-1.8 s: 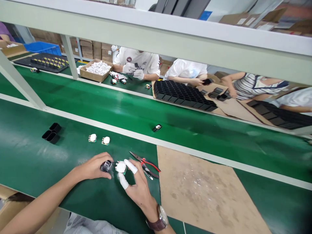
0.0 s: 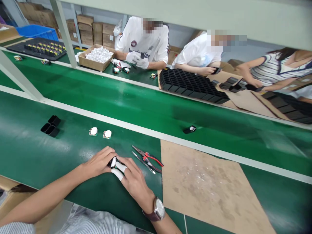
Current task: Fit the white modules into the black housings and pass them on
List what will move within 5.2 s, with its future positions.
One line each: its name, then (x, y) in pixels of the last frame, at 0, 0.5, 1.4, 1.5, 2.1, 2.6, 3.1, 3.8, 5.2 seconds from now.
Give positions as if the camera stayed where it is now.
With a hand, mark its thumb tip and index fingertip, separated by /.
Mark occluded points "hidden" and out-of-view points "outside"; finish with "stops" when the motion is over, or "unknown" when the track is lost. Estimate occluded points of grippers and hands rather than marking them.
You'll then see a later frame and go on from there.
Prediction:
white module: (114, 162) (115, 159) (117, 159) (116, 159) (117, 159) (118, 161) (118, 160) (119, 160) (121, 162)
metal tweezers: (144, 164) (144, 164) (137, 165) (136, 164) (130, 165) (128, 165) (128, 164) (126, 164) (132, 164)
left hand: (117, 168)/(119, 158) (116, 163)/(120, 152) (114, 162)/(116, 158) (113, 163)/(117, 154) (113, 162)/(118, 155) (114, 163)/(120, 157) (114, 162)/(118, 152) (115, 164)/(119, 151) (115, 165)/(118, 166)
right hand: (118, 169)/(114, 163) (119, 168)/(117, 157) (143, 169)/(134, 162) (141, 170)/(133, 161) (137, 173)/(129, 170) (132, 168)/(127, 169) (134, 171)/(128, 171) (132, 168)/(127, 170) (134, 165)/(130, 160)

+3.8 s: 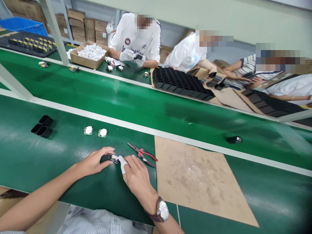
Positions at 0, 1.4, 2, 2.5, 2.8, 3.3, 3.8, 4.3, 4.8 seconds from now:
black housing: (107, 159) (112, 159) (93, 101) (102, 105) stops
white module: (115, 158) (117, 159) (108, 126) (101, 102) stops
black housing: (46, 121) (46, 121) (46, 121) (46, 121) (43, 117) (105, 148) (106, 148) (102, 152) (106, 157)
white module: (102, 133) (102, 133) (102, 133) (102, 133) (105, 139) (116, 163) (117, 160) (119, 162) (114, 160)
metal tweezers: (122, 161) (128, 161) (133, 160) (138, 162) stops
left hand: (111, 162)/(114, 149) (111, 163)/(114, 163) (94, 103)/(94, 101) (49, 117)/(42, 112) (49, 116)/(46, 113) (110, 150)/(111, 142) (104, 155)/(111, 138) (103, 165)/(109, 140) (108, 162)/(115, 150)
right hand: (128, 165)/(123, 167) (129, 162)/(126, 157) (144, 170)/(134, 161) (109, 145)/(107, 134) (104, 142)/(102, 133) (115, 168)/(114, 152) (123, 164)/(121, 151) (124, 167)/(122, 156) (119, 165)/(119, 151)

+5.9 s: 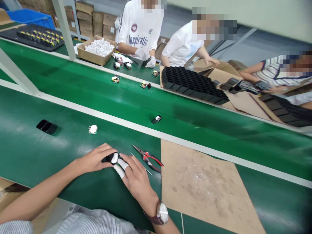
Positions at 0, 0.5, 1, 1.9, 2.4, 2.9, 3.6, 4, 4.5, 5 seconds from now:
black housing: (108, 159) (106, 158) (108, 161) (108, 160) (115, 163) (111, 162) (110, 161) (110, 161) (112, 163) (113, 164)
white module: (115, 158) (112, 157) (117, 161) (115, 161) (122, 162) (119, 162) stops
metal tweezers: (142, 166) (142, 166) (142, 166) (142, 166) (138, 166) (131, 166) (128, 164) (128, 166) stops
left hand: (114, 164)/(119, 153) (111, 163)/(118, 151) (112, 163)/(117, 151) (113, 164)/(117, 152) (115, 166)/(120, 161) (114, 165)/(117, 155) (114, 165)/(117, 155) (114, 164)/(117, 155) (115, 165)/(118, 158) (116, 166)/(118, 160)
right hand: (124, 167)/(118, 162) (114, 168)/(114, 159) (118, 166)/(115, 156) (120, 167)/(116, 157) (141, 172)/(136, 161) (135, 170)/(130, 167) (132, 169)/(126, 170) (136, 172)/(131, 176) (134, 174)/(131, 179) (135, 175)/(129, 178)

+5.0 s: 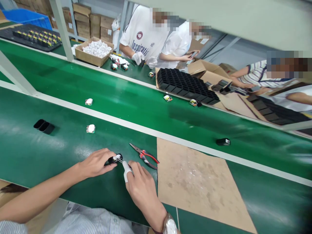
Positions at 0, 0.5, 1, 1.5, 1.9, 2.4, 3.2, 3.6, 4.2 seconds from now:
black housing: (111, 160) (110, 161) (112, 161) (125, 150) (100, 100) (136, 110) stops
white module: (117, 157) (117, 157) (121, 159) (131, 149) (101, 97) (139, 108) stops
white module: (89, 101) (89, 101) (89, 101) (89, 101) (89, 101) (89, 101) (89, 101) (172, 142) (134, 155)
metal tweezers: (126, 164) (127, 163) (135, 163) (134, 160) (137, 161) (138, 162) (138, 161) (138, 161) (135, 166)
left hand: (114, 163)/(116, 157) (114, 164)/(115, 157) (113, 162)/(117, 158) (113, 148)/(118, 142) (100, 100)/(99, 94) (133, 147)/(126, 151) (119, 134)/(121, 129) (145, 138)/(151, 131) (113, 150)/(114, 146)
right hand: (132, 172)/(127, 174) (134, 172)/(129, 175) (140, 168)/(135, 161) (144, 172)/(135, 161) (148, 177)/(138, 165) (147, 175)/(138, 166) (147, 175)/(137, 165) (145, 171)/(136, 163) (140, 172)/(134, 168)

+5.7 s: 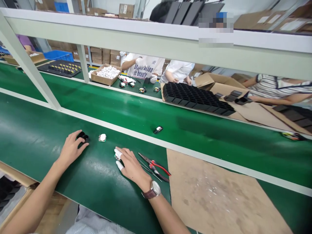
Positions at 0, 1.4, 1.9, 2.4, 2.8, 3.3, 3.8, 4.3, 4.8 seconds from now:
black housing: (85, 138) (118, 160) (118, 157) (118, 159) (116, 159) (117, 161) stops
white module: (118, 155) (138, 150) (137, 150) (136, 147) (133, 149) (128, 153) (126, 146) (128, 141) (129, 142)
left hand: (87, 143)/(84, 143) (123, 168)/(128, 151) (125, 168)/(128, 161) (122, 170)/(124, 148) (117, 164)/(124, 148) (120, 169)/(123, 157) (121, 167)/(123, 158) stops
right hand: (119, 161)/(113, 150) (131, 173)/(133, 156) (133, 170)/(134, 162) (131, 171)/(132, 156) (135, 169)/(134, 159) (132, 171)/(135, 157) (128, 170)/(130, 155) (128, 167)/(127, 152) (128, 169)/(127, 156)

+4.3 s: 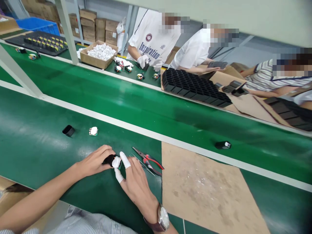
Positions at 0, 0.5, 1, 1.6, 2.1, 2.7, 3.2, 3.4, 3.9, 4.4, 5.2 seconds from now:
metal tweezers: (146, 168) (146, 168) (146, 168) (137, 166) (127, 166) (126, 163) (126, 163) (125, 164) (125, 165) (129, 165) (146, 169)
left hand: (112, 164)/(116, 155) (113, 165)/(117, 156) (113, 167)/(119, 157) (114, 166)/(118, 159) (112, 164)/(114, 158) (113, 165)/(114, 158) (114, 164)/(114, 159) (114, 165)/(115, 158) (115, 167)/(119, 160) (115, 166)/(118, 161) (112, 166)/(115, 162)
right hand: (120, 167)/(119, 150) (120, 168)/(119, 154) (115, 168)/(115, 164) (144, 173)/(137, 165) (131, 173)/(127, 173) (132, 172)/(127, 173) (131, 171)/(126, 171) (130, 171)/(125, 171) (130, 172)/(123, 172) (136, 171)/(130, 169) (120, 167)/(116, 162)

